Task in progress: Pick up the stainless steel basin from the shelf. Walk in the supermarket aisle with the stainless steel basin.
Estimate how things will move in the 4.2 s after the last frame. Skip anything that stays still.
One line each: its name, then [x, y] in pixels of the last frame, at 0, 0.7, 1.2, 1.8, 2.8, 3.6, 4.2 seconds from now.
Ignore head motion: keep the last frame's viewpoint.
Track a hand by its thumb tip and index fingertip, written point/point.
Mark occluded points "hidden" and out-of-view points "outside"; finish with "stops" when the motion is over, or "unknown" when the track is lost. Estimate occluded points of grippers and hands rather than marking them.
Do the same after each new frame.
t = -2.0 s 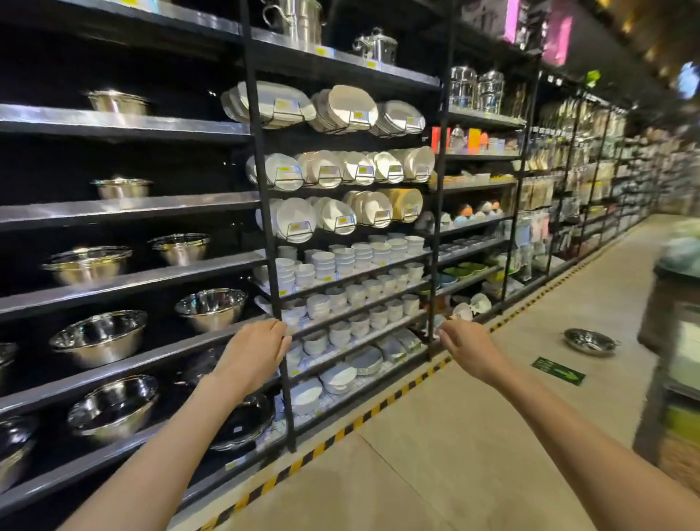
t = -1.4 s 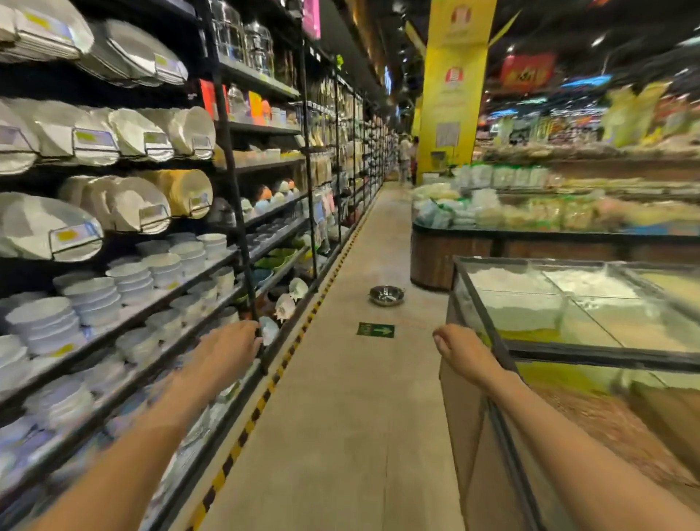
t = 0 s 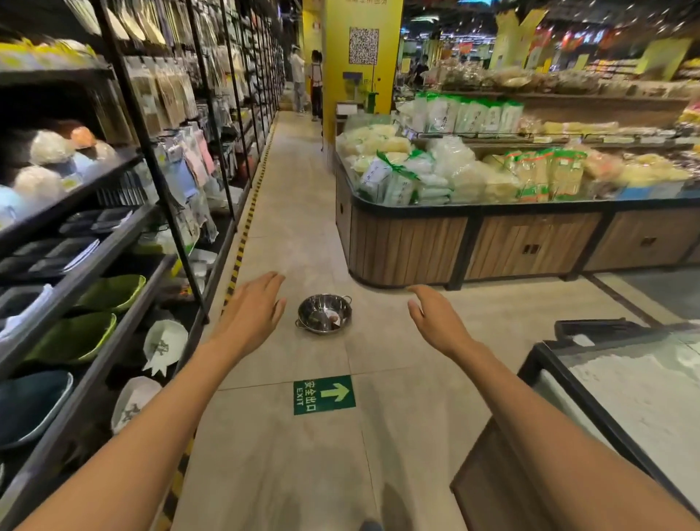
stainless steel divided basin with two handles: [325, 313] [325, 313] [325, 313] [324, 312] [317, 291] [241, 223] [201, 341]
left hand: [285, 296]/[282, 272] [290, 215]/[287, 210] [297, 242]/[295, 239] [304, 304]/[300, 299] [301, 277]/[292, 281] [232, 239]/[210, 243] [261, 350]/[240, 364]
right hand: [409, 300]/[409, 287] [364, 220]/[363, 219] [353, 243]/[353, 242] [353, 304]/[355, 300] [341, 283]/[339, 281] [257, 202]/[249, 200] [161, 296]/[143, 300]

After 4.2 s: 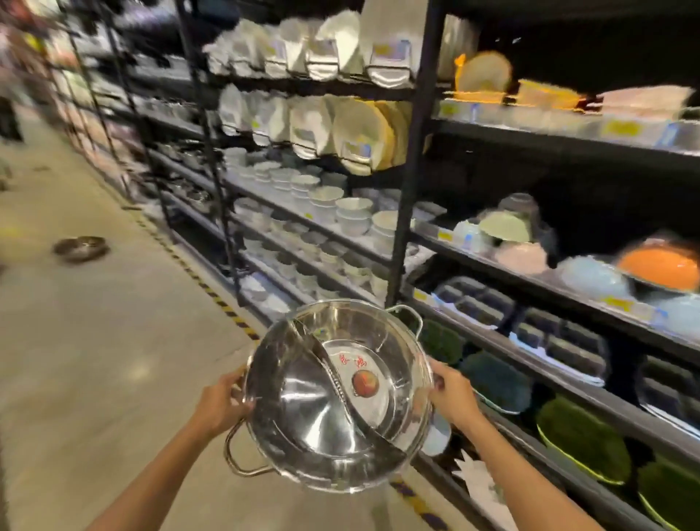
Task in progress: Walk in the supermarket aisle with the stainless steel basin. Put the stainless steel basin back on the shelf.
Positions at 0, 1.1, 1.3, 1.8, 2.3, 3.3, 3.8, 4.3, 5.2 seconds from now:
stainless steel divided basin with two handles: [338, 395] [160, 250] [138, 234] [98, 195] [95, 170] [114, 161] [131, 177] [157, 220] [189, 236]
left hand: [256, 409]/[259, 379] [104, 283]/[100, 261] [85, 262]/[82, 244] [55, 213]/[56, 203] [63, 185]/[66, 181] [118, 173]/[128, 171] [132, 189]/[143, 187] [159, 231]/[165, 227] [190, 235]/[196, 231]
right hand: [422, 385]/[413, 362] [207, 237]/[200, 230] [188, 227]/[180, 220] [151, 203]/[145, 197] [142, 186]/[140, 182] [143, 187]/[154, 186] [149, 206]/[158, 205] [175, 244]/[178, 241] [210, 249]/[215, 247]

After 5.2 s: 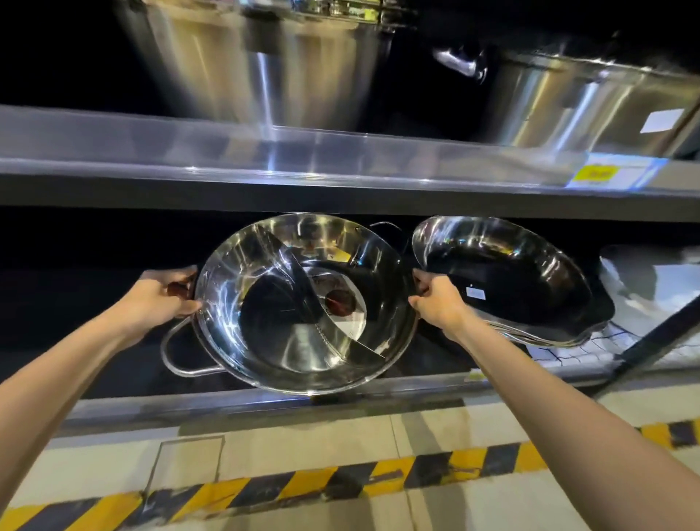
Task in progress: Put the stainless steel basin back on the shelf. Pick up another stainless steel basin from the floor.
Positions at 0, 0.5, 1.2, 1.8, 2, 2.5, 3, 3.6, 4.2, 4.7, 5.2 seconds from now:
stainless steel divided basin with two handles: [306, 303] [298, 302] [296, 292] [292, 310] stops
left hand: [199, 307]/[200, 272] [208, 310]/[217, 289] [209, 292]/[201, 261] outside unknown
right hand: [411, 298]/[407, 277] [392, 294]/[387, 281] [381, 281]/[384, 262] [63, 291]/[86, 310] unknown

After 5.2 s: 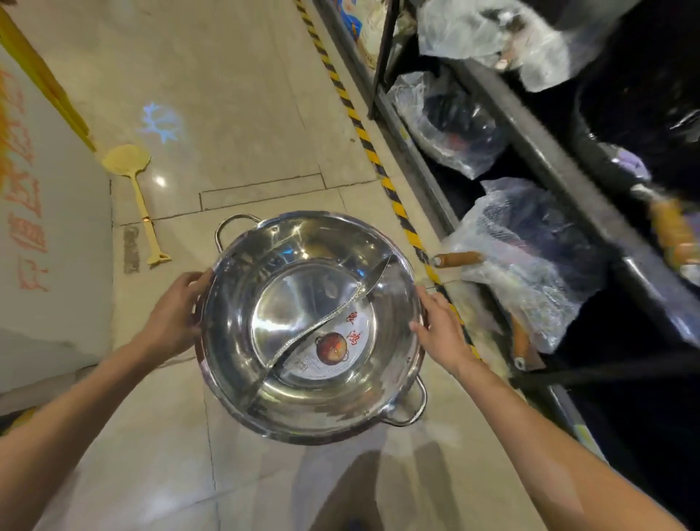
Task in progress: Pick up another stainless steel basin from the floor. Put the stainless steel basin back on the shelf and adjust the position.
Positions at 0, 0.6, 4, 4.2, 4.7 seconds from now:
larger stainless steel divided basin with two handles: [311, 327] [671, 499] [674, 441] [676, 441] [690, 456]
left hand: [218, 326]/[218, 271] outside/[667, 232] [642, 380]/[650, 377] [639, 379]/[646, 377] [643, 383]/[645, 366]
right hand: [411, 321]/[421, 280] outside outside outside outside

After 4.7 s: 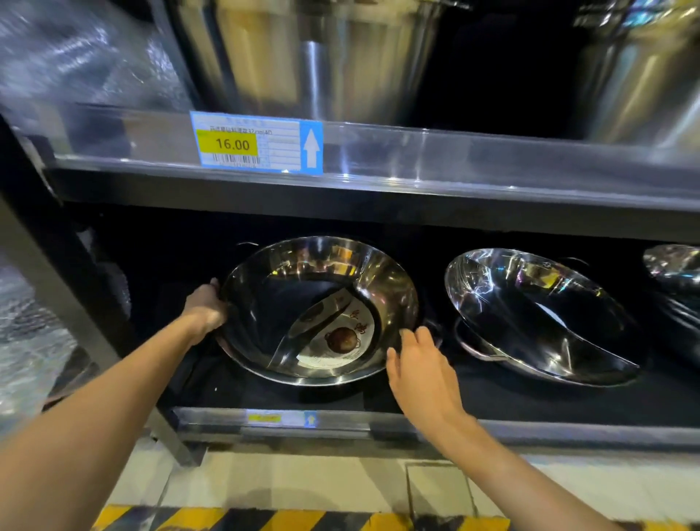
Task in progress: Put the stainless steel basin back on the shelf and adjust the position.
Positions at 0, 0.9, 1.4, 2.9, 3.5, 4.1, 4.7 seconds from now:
larger stainless steel divided basin with two handles: [318, 311] [319, 311] [319, 310] [301, 302] [294, 304] stops
left hand: [229, 302]/[220, 286] [228, 324]/[214, 302] [234, 323]/[214, 292] [209, 322]/[191, 300] [565, 374]/[494, 364] [508, 349]/[481, 335] [503, 345]/[474, 313]
right hand: [389, 340]/[396, 333] [415, 335]/[420, 314] [402, 336]/[427, 300] [401, 327]/[412, 302] [660, 348]/[665, 325] [637, 348]/[641, 344] [627, 356]/[624, 348]

